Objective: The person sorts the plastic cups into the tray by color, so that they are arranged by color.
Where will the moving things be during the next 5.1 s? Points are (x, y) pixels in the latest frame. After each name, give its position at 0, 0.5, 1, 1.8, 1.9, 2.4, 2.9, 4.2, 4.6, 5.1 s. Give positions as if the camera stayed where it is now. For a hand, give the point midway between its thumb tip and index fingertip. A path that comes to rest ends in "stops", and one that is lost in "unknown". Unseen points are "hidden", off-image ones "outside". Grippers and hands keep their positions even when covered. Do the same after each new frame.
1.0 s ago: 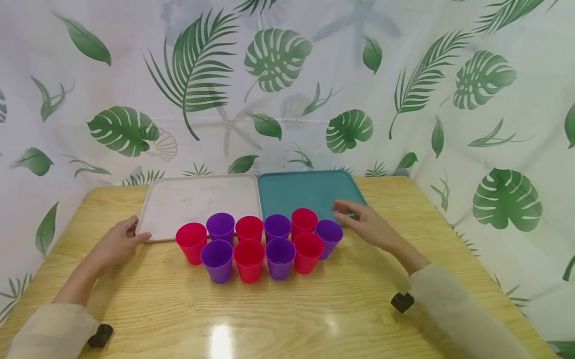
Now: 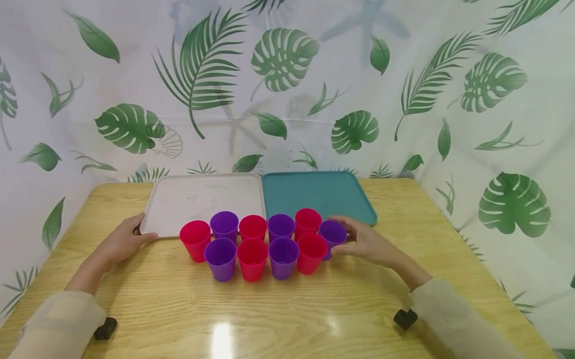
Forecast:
purple plastic cup: (332, 238) (342, 240) (367, 210) (359, 179) (357, 176) (349, 170) stops
right hand: (334, 230) (345, 231) (367, 202) (360, 172) (358, 170) (352, 165) (354, 165) (344, 189) (329, 207) (321, 216)

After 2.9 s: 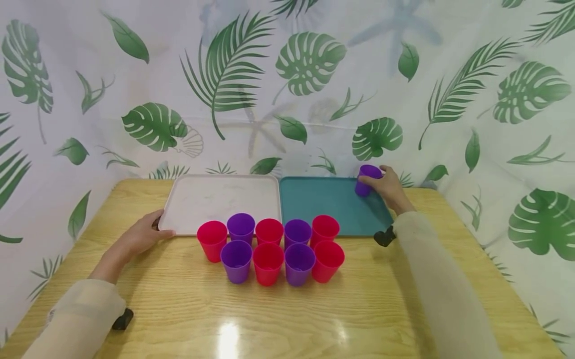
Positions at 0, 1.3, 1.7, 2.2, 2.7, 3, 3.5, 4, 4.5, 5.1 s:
right hand: (373, 172) (364, 196) (347, 215) (338, 223) (334, 224) (335, 223) (332, 219) (318, 221) (308, 226) (306, 227)

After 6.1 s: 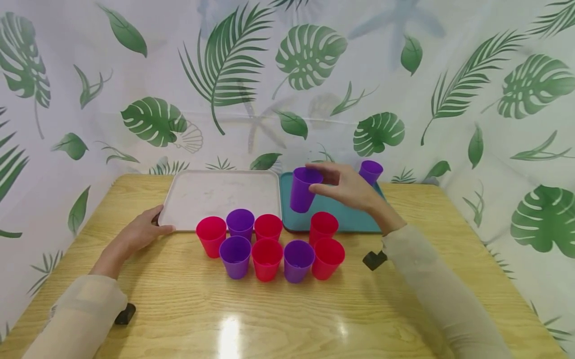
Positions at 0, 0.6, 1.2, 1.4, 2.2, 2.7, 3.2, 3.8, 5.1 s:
purple plastic cup: (304, 189) (321, 172) (339, 169) (342, 169) (338, 171) stops
right hand: (315, 178) (331, 163) (349, 159) (351, 159) (347, 163) (345, 166) (346, 167) (353, 162) (325, 209)

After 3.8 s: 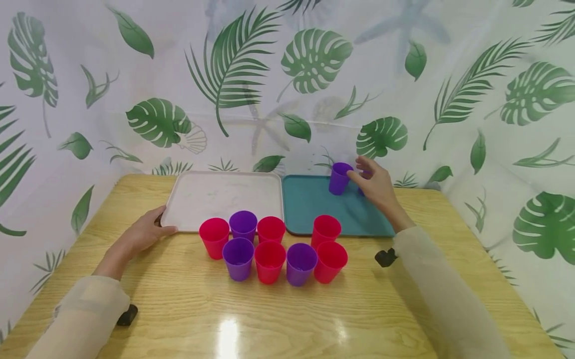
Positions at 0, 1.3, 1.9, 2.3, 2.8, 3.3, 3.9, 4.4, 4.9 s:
purple plastic cup: (301, 263) (301, 263) (301, 263) (301, 263) (300, 263) (301, 258) (310, 226) (321, 201) (333, 185)
right hand: (356, 165) (328, 212) (316, 236) (311, 248) (309, 253) (311, 249) (321, 219) (332, 193) (343, 178)

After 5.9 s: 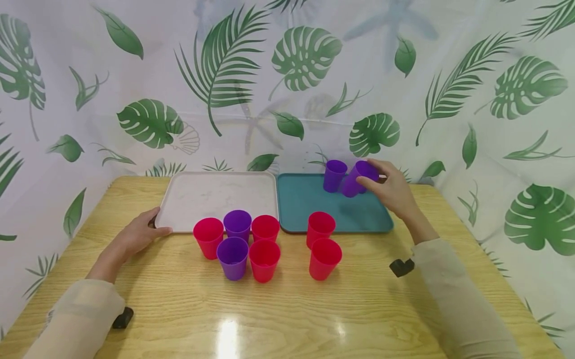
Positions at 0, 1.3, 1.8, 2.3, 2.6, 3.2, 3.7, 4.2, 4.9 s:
purple plastic cup: (358, 178) (348, 190) stops
right hand: (365, 170) (354, 180) (355, 178) (346, 172) (332, 173) (298, 188) (275, 203) (264, 212) (259, 215)

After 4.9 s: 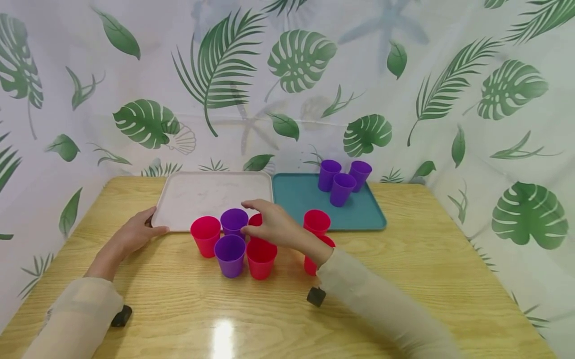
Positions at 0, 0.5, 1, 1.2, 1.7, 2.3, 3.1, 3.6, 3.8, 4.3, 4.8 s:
purple plastic cup: (234, 223) (234, 223) (234, 224) (234, 223) (243, 206) (289, 172) (324, 165) (327, 171) (325, 171) (316, 175) (305, 185)
right hand: (255, 214) (251, 216) (246, 218) (247, 217) (257, 195) (299, 164) (331, 156) (333, 160) (332, 161) (322, 167) (313, 175)

